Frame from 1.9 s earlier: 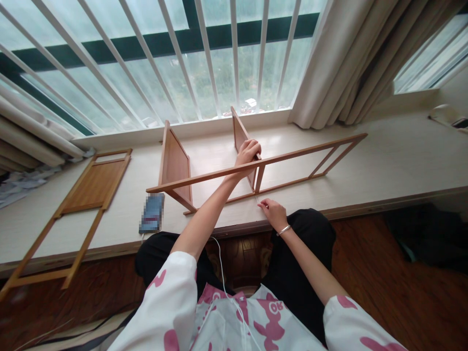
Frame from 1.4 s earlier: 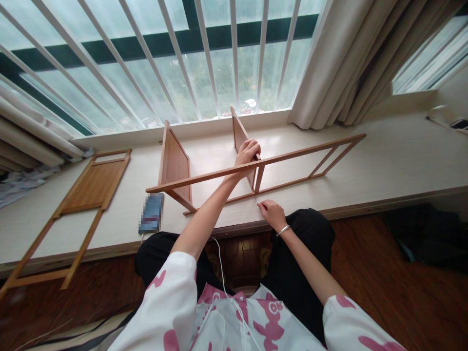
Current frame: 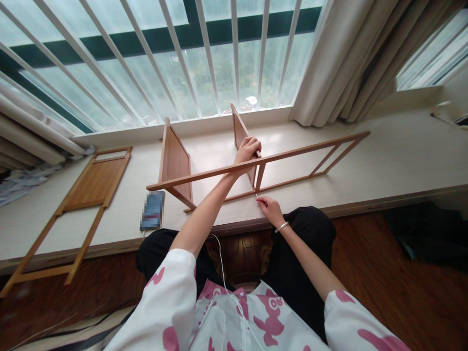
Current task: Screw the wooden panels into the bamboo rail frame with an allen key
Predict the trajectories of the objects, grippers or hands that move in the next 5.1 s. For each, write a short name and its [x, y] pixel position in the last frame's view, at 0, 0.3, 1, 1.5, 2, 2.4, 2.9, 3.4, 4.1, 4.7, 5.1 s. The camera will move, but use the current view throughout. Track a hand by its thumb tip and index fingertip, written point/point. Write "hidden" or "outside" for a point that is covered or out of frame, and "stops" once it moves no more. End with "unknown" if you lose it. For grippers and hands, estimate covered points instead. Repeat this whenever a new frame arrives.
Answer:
bamboo rail frame with end panel: [263, 162] [263, 164] [265, 176] [265, 190] [265, 190] [265, 189] stops
wooden shelf panel: [242, 135] [241, 136] [240, 148] [241, 156] [240, 156] [240, 155] [244, 153] stops
small metal allen key: [257, 197] [257, 199] [257, 211] [257, 219] [257, 220] [258, 222] [258, 221] [259, 220] stops
left hand: [262, 149]/[261, 156] [260, 152]/[260, 157] [258, 165]/[261, 169] [264, 175]/[262, 179] [263, 176]/[262, 180] [263, 175]/[262, 180] [264, 172]/[263, 179] stops
right hand: [260, 202]/[257, 201] [260, 204]/[257, 203] [261, 216]/[258, 214] [261, 226]/[258, 223] [259, 229]/[259, 222] [260, 229]/[260, 226] [261, 228]/[259, 227] [261, 226]/[263, 225] [261, 227]/[261, 222] [260, 227]/[262, 223] [261, 227]/[259, 228]

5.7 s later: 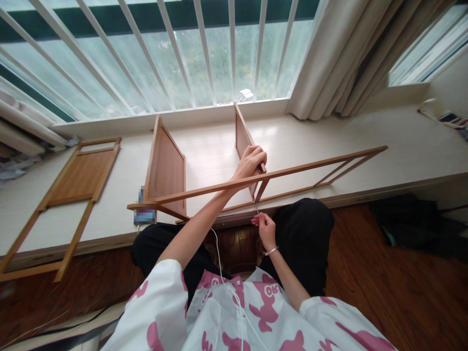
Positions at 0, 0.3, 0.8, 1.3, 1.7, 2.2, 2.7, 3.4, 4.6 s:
left hand: [264, 161]/[264, 169] [266, 161]/[264, 168] [267, 161]/[264, 169] [267, 161]/[265, 169] [267, 161]/[265, 169] [266, 162]/[264, 169] [265, 162]/[263, 170] [268, 166]/[268, 167] [275, 183]/[265, 170]

